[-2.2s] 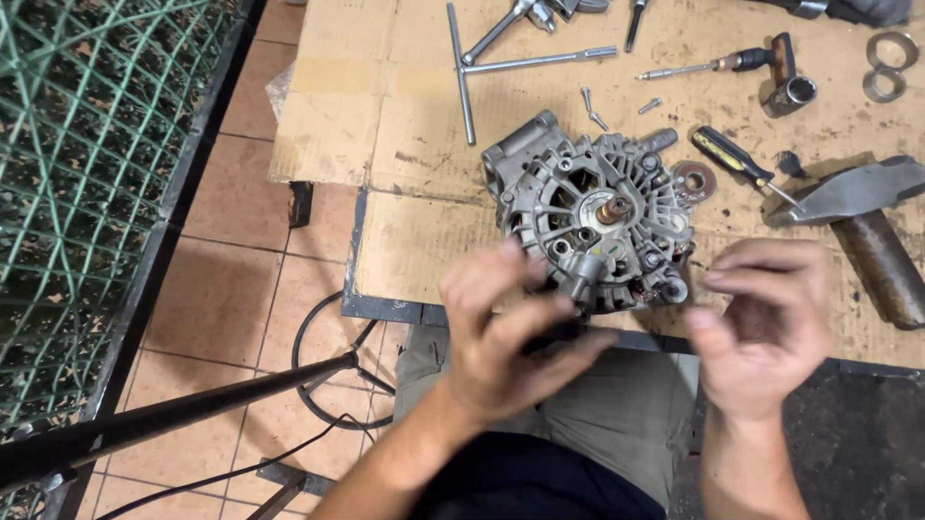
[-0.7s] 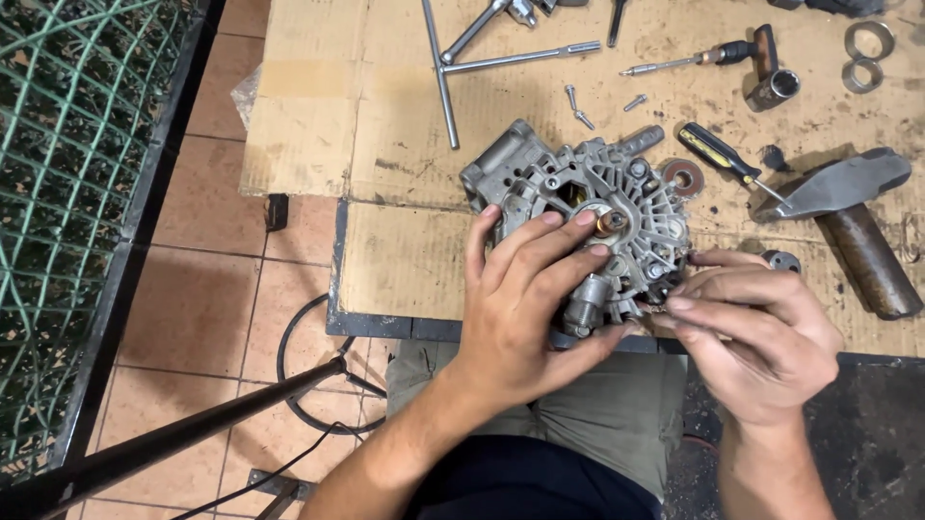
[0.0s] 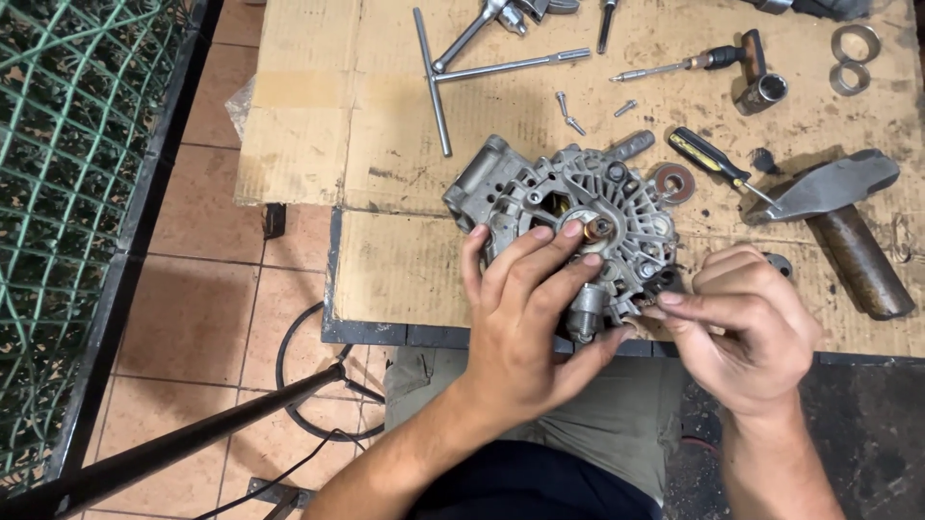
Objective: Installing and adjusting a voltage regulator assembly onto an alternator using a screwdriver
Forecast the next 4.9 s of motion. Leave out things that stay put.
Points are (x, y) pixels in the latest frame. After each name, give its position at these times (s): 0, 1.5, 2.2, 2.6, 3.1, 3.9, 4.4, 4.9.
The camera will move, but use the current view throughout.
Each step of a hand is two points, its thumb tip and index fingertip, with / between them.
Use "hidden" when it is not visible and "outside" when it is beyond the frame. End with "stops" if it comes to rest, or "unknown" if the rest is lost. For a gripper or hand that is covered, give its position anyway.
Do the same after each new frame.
left hand: (628, 324)/(591, 261) (631, 322)/(594, 262) (628, 326)/(593, 267) (618, 339)/(581, 266) (585, 334)/(573, 257) stops
right hand: (656, 305)/(680, 304) (649, 307)/(678, 284) (644, 306)/(660, 291) (703, 296)/(734, 261) (659, 280)/(674, 265) (658, 282)/(671, 266) (654, 288)/(670, 267) (645, 294)/(678, 264)

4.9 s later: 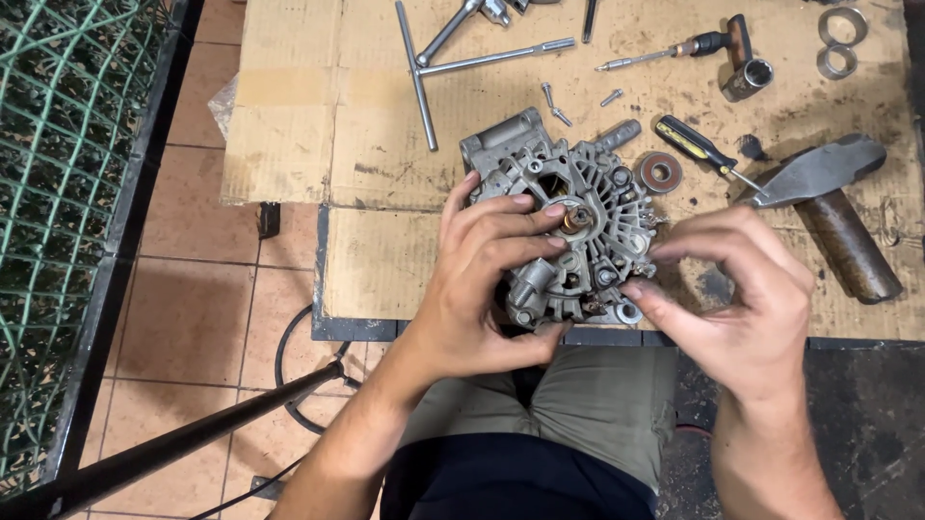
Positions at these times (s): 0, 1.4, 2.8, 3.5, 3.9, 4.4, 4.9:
left hand: (568, 322)/(555, 247) (595, 331)/(556, 248) (597, 338)/(557, 250) (569, 337)/(556, 248) (529, 324)/(551, 236) stops
right hand: (630, 283)/(662, 251) (635, 288)/(670, 271) (645, 271)/(656, 254) (659, 292)/(658, 261) (658, 269)/(669, 238) (647, 267)/(652, 250) (650, 256)/(650, 251)

